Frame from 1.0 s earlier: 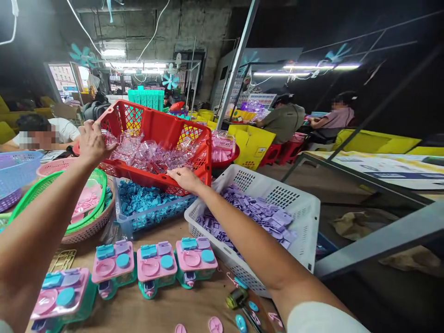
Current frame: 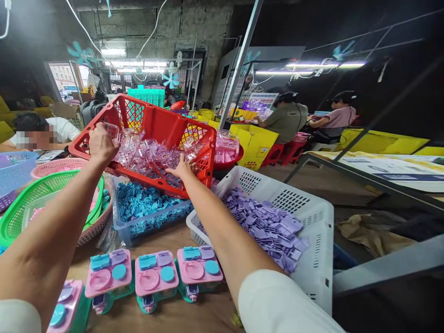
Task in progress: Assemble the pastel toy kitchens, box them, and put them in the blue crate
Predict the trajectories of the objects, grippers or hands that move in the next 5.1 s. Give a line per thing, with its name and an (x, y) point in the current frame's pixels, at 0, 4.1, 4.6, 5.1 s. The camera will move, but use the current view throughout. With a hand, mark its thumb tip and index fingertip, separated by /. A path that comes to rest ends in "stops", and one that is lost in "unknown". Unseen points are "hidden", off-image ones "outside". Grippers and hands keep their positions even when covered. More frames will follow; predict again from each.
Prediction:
red plastic basket: (147, 143) (143, 140) (158, 192) (158, 192)
bunch of clear plastic lids: (147, 155) (164, 162) (207, 141) (257, 229)
left hand: (129, 139)/(113, 127) (162, 153)/(158, 157) unknown
right hand: (166, 170)/(184, 153) (167, 149)/(167, 153) (220, 121)/(215, 118) (263, 208)/(261, 199)

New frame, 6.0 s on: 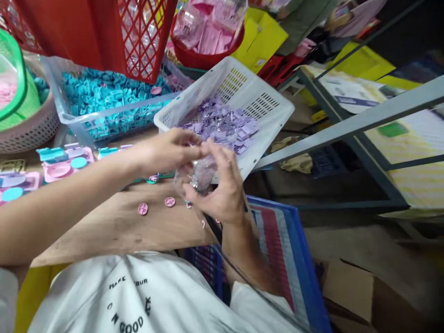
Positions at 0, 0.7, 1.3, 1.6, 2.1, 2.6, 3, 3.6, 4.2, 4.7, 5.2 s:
pink and teal toy kitchen: (159, 163) (159, 163) (159, 163) (159, 163) (142, 178) (149, 183) (147, 185) stops
pink and teal toy kitchen: (114, 154) (114, 154) (113, 166) (88, 153) (95, 158) stops
clear plastic lid: (196, 176) (171, 222) (157, 219) (159, 219) (159, 218) (149, 182) (143, 182) (144, 181) (142, 183) (138, 184) (136, 183)
left hand: (208, 153)/(202, 154) (176, 203)/(178, 197) (124, 164)/(120, 134) (137, 170)/(137, 135) (149, 200)/(127, 162) (153, 204)/(138, 156) (158, 204)/(142, 160) (156, 202)/(146, 165) (154, 204)/(147, 168) (159, 207)/(148, 166) (158, 206)/(149, 169)
right hand: (183, 181)/(202, 138) (172, 253)/(170, 209) (149, 240)/(155, 196) (159, 242)/(157, 198) (158, 238)/(155, 202) (150, 203)/(128, 166) (145, 203)/(124, 172) (146, 202)/(128, 170) (149, 203)/(126, 172) (145, 203)/(120, 175) (145, 204)/(116, 175)

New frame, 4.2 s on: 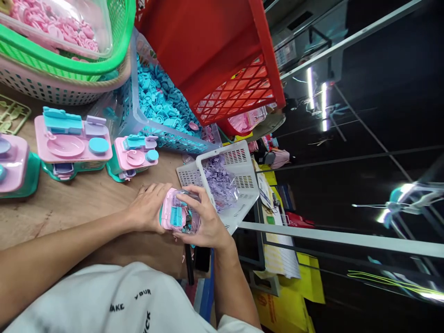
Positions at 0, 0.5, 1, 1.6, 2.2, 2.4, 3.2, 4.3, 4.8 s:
pink and teal toy kitchen: (173, 211) (173, 212) (174, 212) (174, 213) (173, 211) (173, 210) (174, 211) (161, 181) (176, 159)
pink and teal toy kitchen: (135, 156) (135, 156) (135, 156) (135, 156) (135, 156) (135, 156) (135, 156) (135, 156) (143, 150)
clear plastic lid: (184, 212) (183, 212) (182, 211) (183, 211) (183, 211) (181, 210) (181, 210) (169, 177) (185, 155)
left hand: (166, 228)/(173, 190) (171, 233)/(174, 187) (172, 233)/(173, 191) (173, 232)/(175, 190) (169, 232)/(173, 193) (170, 232)/(174, 189) (170, 232)/(175, 191) (163, 207)/(172, 181) (145, 161)/(154, 125)
right hand: (174, 231)/(175, 196) (172, 231)/(170, 196) (172, 232)/(166, 194) (173, 231)/(166, 193) (174, 232)/(168, 195) (173, 230)/(163, 193) (173, 232)/(165, 193) (165, 198)/(176, 161) (218, 178)/(243, 163)

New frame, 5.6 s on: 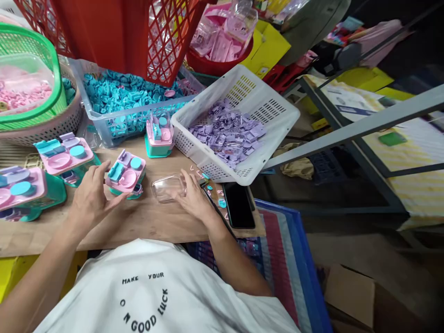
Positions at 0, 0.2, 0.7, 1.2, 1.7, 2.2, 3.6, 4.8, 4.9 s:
pink and teal toy kitchen: (126, 174) (127, 176) (136, 180) (135, 179) (137, 180) (147, 181) (144, 185) (125, 147) (124, 145)
clear plastic lid: (168, 188) (166, 186) (172, 189) (171, 191) (168, 205) (164, 181) (138, 182) (123, 141) (121, 137)
left hand: (127, 190)/(113, 160) (126, 197)/(118, 169) (132, 202)/(126, 155) (132, 202)/(125, 157) (137, 202)/(126, 157) (151, 203)/(136, 164) (149, 201)/(138, 170) (139, 164)/(108, 134) (142, 154)/(104, 131)
right hand: (165, 193)/(174, 171) (170, 201)/(162, 175) (172, 208)/(167, 169) (175, 204)/(174, 164) (180, 223)/(156, 186) (166, 206)/(153, 152) (145, 201)/(118, 166) (194, 130)/(193, 111) (213, 151)/(212, 127)

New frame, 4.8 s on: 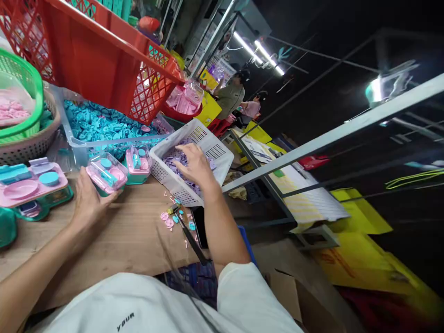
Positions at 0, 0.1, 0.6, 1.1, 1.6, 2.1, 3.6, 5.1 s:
pink and teal toy kitchen: (36, 190) (36, 190) (46, 187) (83, 214) (106, 221) (114, 229) (112, 230) (107, 225)
clear plastic lid: hidden hidden (167, 207) (143, 221) (141, 216) (110, 227) (106, 228) (109, 221)
left hand: (120, 192)/(91, 161) (124, 182)/(85, 158) (68, 187)/(34, 155) (86, 217)/(59, 190) (111, 249)/(90, 199) (123, 254)/(106, 204) (122, 253)/(107, 205) (113, 242)/(101, 201)
right hand: (172, 164)/(170, 150) (185, 182)/(183, 162) (165, 216)/(156, 203) (145, 230)/(150, 202) (143, 248)/(136, 190) (118, 254)/(89, 212) (119, 251)/(78, 223) (110, 250)/(86, 205)

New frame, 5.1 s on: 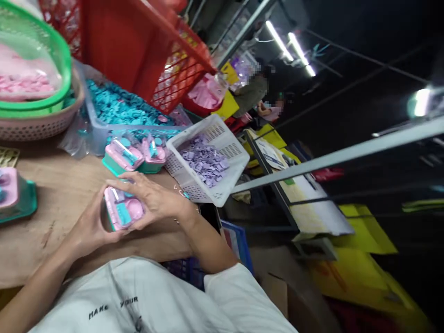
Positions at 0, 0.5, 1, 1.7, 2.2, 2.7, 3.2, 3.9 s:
pink and teal toy kitchen: (123, 207) (98, 181) (74, 154) (74, 154) (64, 155) outside (36, 142) (67, 159)
pink and teal toy kitchen: (14, 196) (14, 196) outside (42, 245) stops
clear plastic lid: (126, 203) (98, 173) (71, 142) (71, 142) (63, 144) outside (1, 120) (64, 147)
clear plastic lid: hidden hidden (210, 140) (129, 228) (129, 228) (129, 228) (129, 228) (135, 215)
right hand: (126, 230)/(106, 185) (192, 147)/(187, 131) (201, 142)/(209, 131) (65, 192)/(95, 162) (60, 184)/(86, 164) outside/(41, 122) (38, 169)/(65, 135) (137, 229)/(135, 203)

